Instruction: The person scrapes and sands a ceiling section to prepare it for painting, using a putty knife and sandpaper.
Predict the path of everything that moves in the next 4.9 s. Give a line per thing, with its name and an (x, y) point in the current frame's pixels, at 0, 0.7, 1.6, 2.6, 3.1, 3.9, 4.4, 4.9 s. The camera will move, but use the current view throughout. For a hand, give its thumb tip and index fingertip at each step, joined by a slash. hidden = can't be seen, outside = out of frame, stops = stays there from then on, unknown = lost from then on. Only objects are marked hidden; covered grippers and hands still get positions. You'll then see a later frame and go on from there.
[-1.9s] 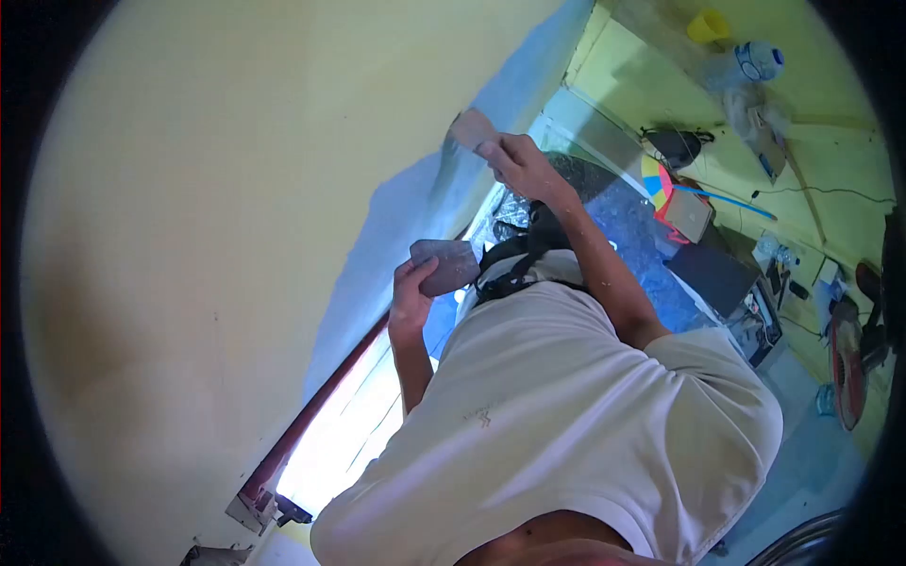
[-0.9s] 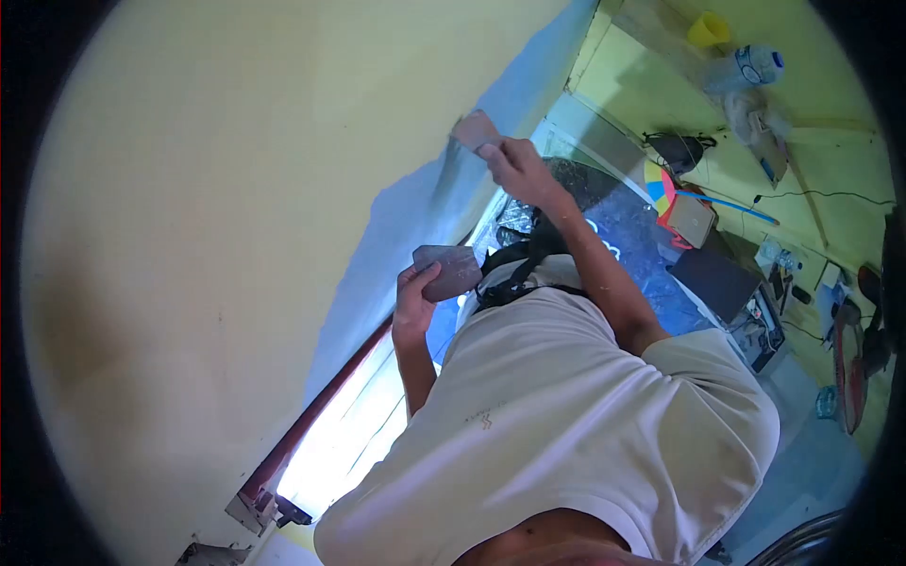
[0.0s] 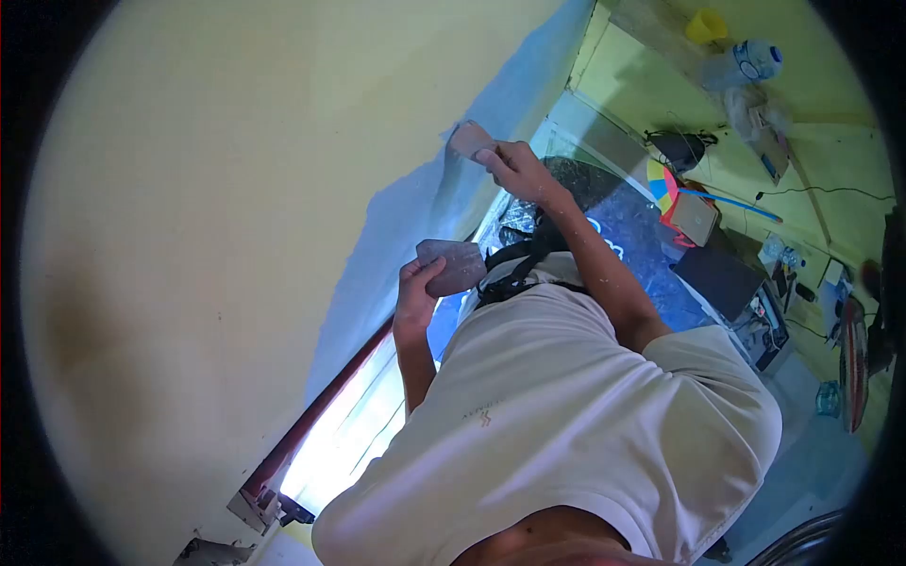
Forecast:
putty knife with yellow handle: (480, 149) (477, 150) (508, 142) (484, 262) (491, 250) (438, 316) (332, 331) (287, 373)
folded gray sandpaper: (452, 266) (455, 264) (445, 266) (393, 275) (413, 285) (283, 357) (228, 390) (221, 389)
left hand: (440, 262)/(445, 252) (444, 257)/(450, 249) (433, 261)/(439, 252) (406, 290)/(397, 259) (414, 300)/(415, 275) (303, 369)/(281, 379) (239, 400)/(241, 416) (232, 397)/(254, 417)
right hand: (477, 157)/(489, 170) (478, 155)/(487, 171) (509, 146)/(508, 159) (501, 303)/(465, 254) (511, 293)/(484, 246) (439, 327)/(414, 328) (324, 336)/(342, 349) (291, 381)/(310, 392)

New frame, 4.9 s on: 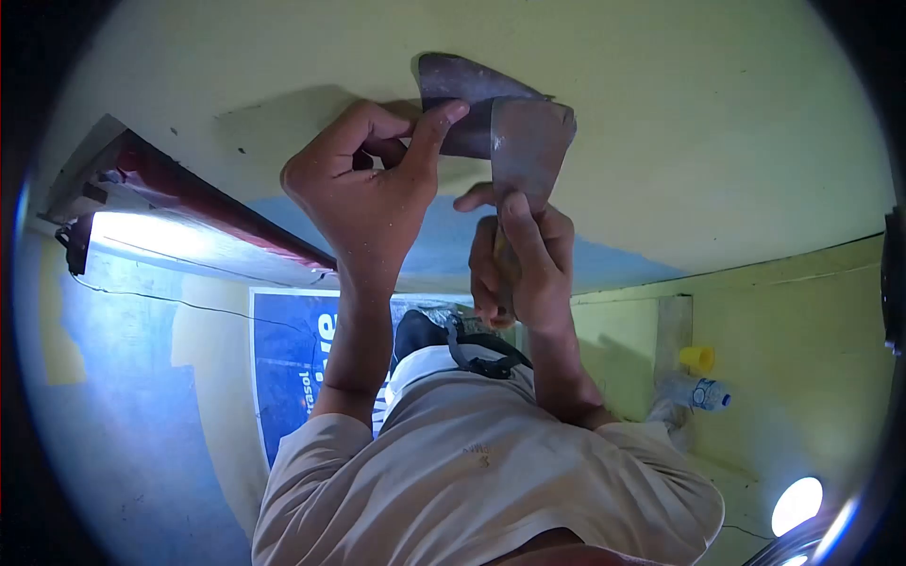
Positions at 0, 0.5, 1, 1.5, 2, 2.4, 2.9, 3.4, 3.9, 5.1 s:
putty knife with yellow handle: (520, 194) (498, 201) (491, 221) (533, 235) (515, 236) (513, 250) (502, 253) (495, 262) (553, 286) (626, 275)
folded gray sandpaper: (481, 102) (492, 102) (496, 108) (502, 112) (500, 109) (502, 109) (496, 111) (503, 116) (258, 273) (296, 252)
left hand: (442, 110)/(414, 143) (449, 110)/(418, 137) (452, 111)/(414, 144) (461, 112)/(419, 139) (465, 111)/(426, 131) (463, 110)/(428, 132) (462, 113)/(422, 133) (463, 115)/(468, 65) (287, 254)/(270, 248) (314, 237)/(301, 231)
right hand: (520, 202)/(463, 219) (502, 196)/(447, 218) (500, 211)/(447, 240) (532, 235)/(513, 232) (519, 218)/(506, 231) (505, 228)/(496, 243) (501, 238)/(489, 250) (496, 243)/(492, 258) (549, 276)/(541, 288) (631, 262)/(618, 275)

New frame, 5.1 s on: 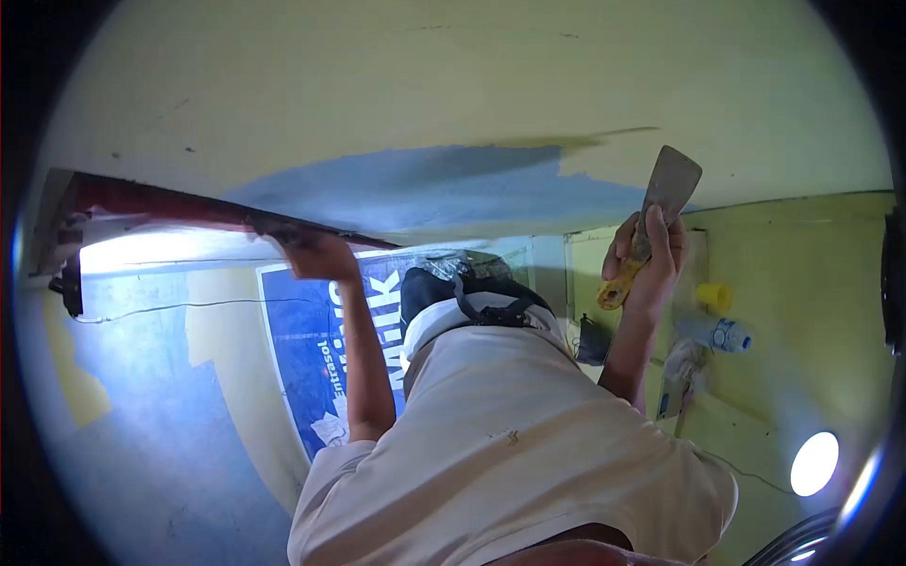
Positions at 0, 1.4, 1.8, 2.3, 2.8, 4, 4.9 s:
putty knife with yellow handle: (653, 222) (660, 229) (660, 226) (695, 267) (705, 296) (656, 247) (653, 244)
folded gray sandpaper: (286, 233) (254, 203) (395, 181) (330, 212) (547, 210) (422, 196) (716, 418)
left hand: (302, 214)/(288, 210) (278, 217)/(241, 196) (407, 207)/(371, 169) (355, 212)/(313, 205) (521, 229)/(544, 200) (405, 216)/(410, 183) (727, 482)/(668, 398)
right hand: (657, 207)/(643, 222) (657, 209)/(646, 223) (658, 208)/(648, 225) (706, 251)/(698, 248) (712, 279)/(725, 274) (653, 236)/(658, 237) (642, 235)/(652, 236)

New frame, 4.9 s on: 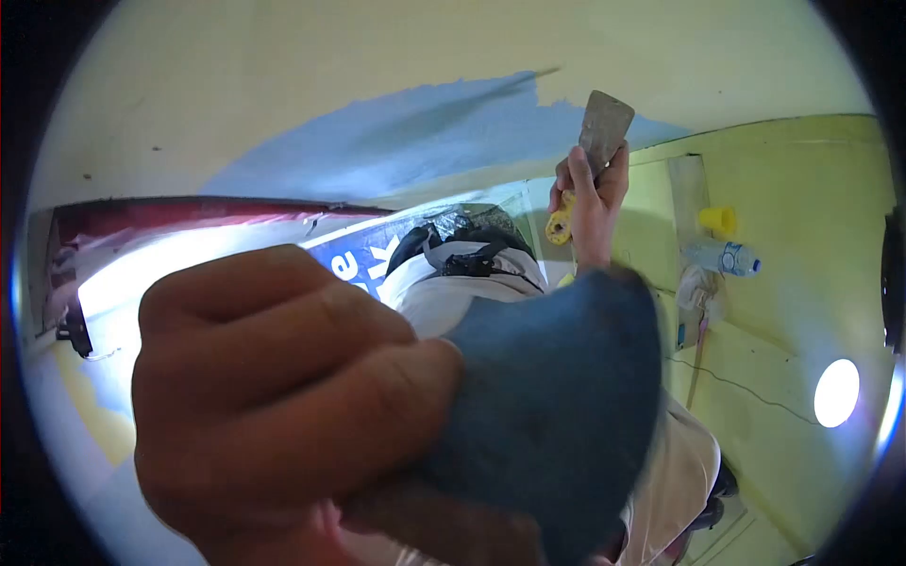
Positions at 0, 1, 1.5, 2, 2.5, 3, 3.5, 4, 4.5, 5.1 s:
putty knife with yellow handle: (592, 158) (526, 147) (531, 141) (527, 143) (530, 139) (527, 140) (523, 139) (522, 139) (522, 139) (534, 131)
folded gray sandpaper: (538, 417) (369, 204) (389, 200) (400, 201) (401, 195) (401, 192) (394, 187) stops
left hand: (525, 543)/(453, 369) (352, 206)/(361, 171) (376, 206)/(383, 189) (387, 208)/(395, 192) (387, 199)/(396, 186) (391, 199)/(398, 186) (384, 193)/(390, 183) stops
right hand: (573, 150)/(590, 150) (530, 140)/(516, 152) (535, 137)/(523, 152) (531, 137)/(517, 151) (535, 134)/(520, 151) (530, 135)/(516, 151) (528, 137)/(511, 154) (525, 134)/(509, 150) (526, 130)/(511, 150) (540, 129)/(521, 146)

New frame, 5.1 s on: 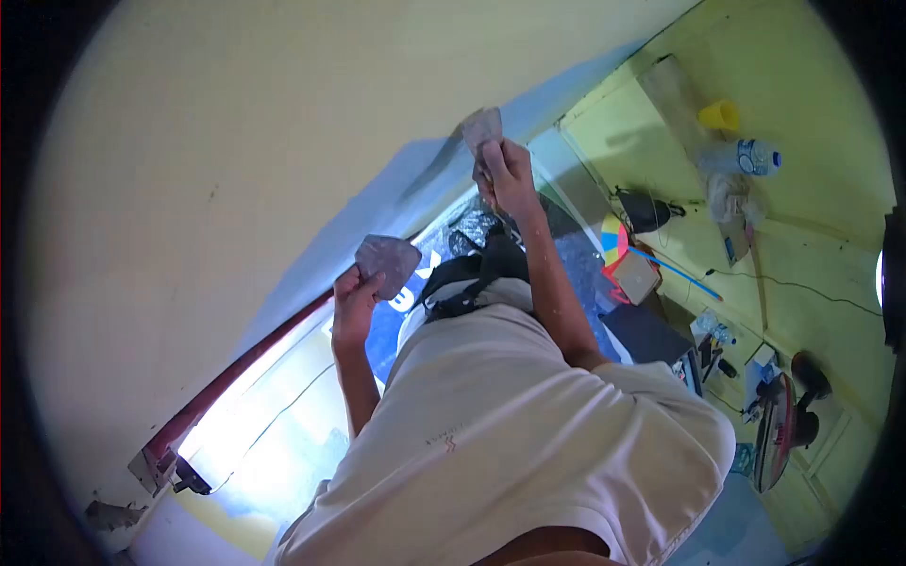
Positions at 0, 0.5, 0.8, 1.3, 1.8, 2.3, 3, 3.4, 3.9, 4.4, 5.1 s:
putty knife with yellow handle: (487, 146) (488, 148) (489, 150) (485, 148) (484, 156) (484, 150) (533, 172) (514, 183) (498, 150) (498, 152) (478, 161)
right hand: (491, 142)/(483, 165) (487, 143)/(482, 164) (490, 147)/(485, 168) (484, 145)/(479, 166) (485, 149)/(482, 170) (485, 144)/(481, 169) (549, 155)/(514, 170) (511, 173)/(508, 178) (494, 146)/(489, 165) (494, 148)/(492, 171) (474, 158)/(477, 182)

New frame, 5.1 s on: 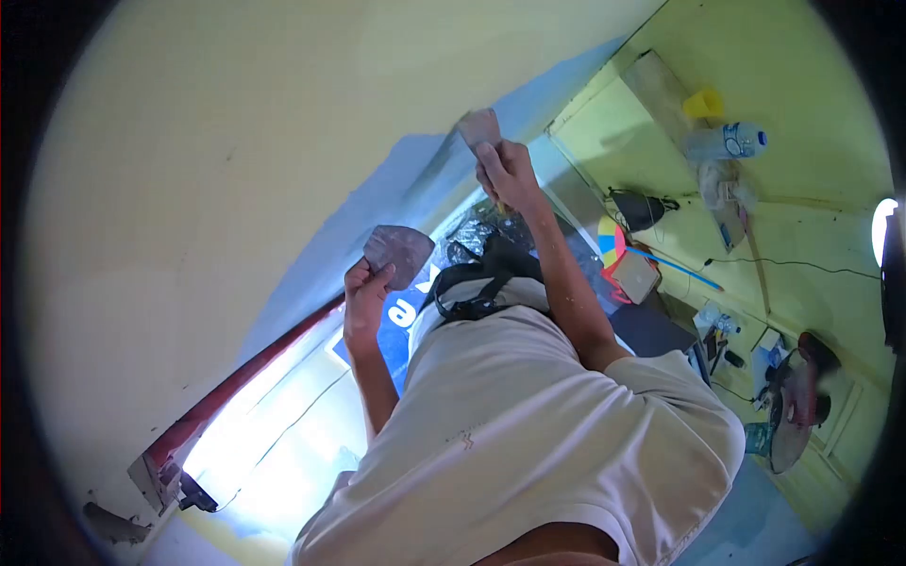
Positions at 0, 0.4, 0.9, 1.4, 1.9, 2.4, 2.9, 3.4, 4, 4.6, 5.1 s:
right hand: (482, 144)/(484, 168) (475, 145)/(481, 170) (465, 148)/(472, 172) (465, 153)/(472, 176) (473, 142)/(477, 172) (477, 143)/(479, 171) (478, 148)/(480, 175) (464, 147)/(468, 176) (473, 144)/(478, 176) stops

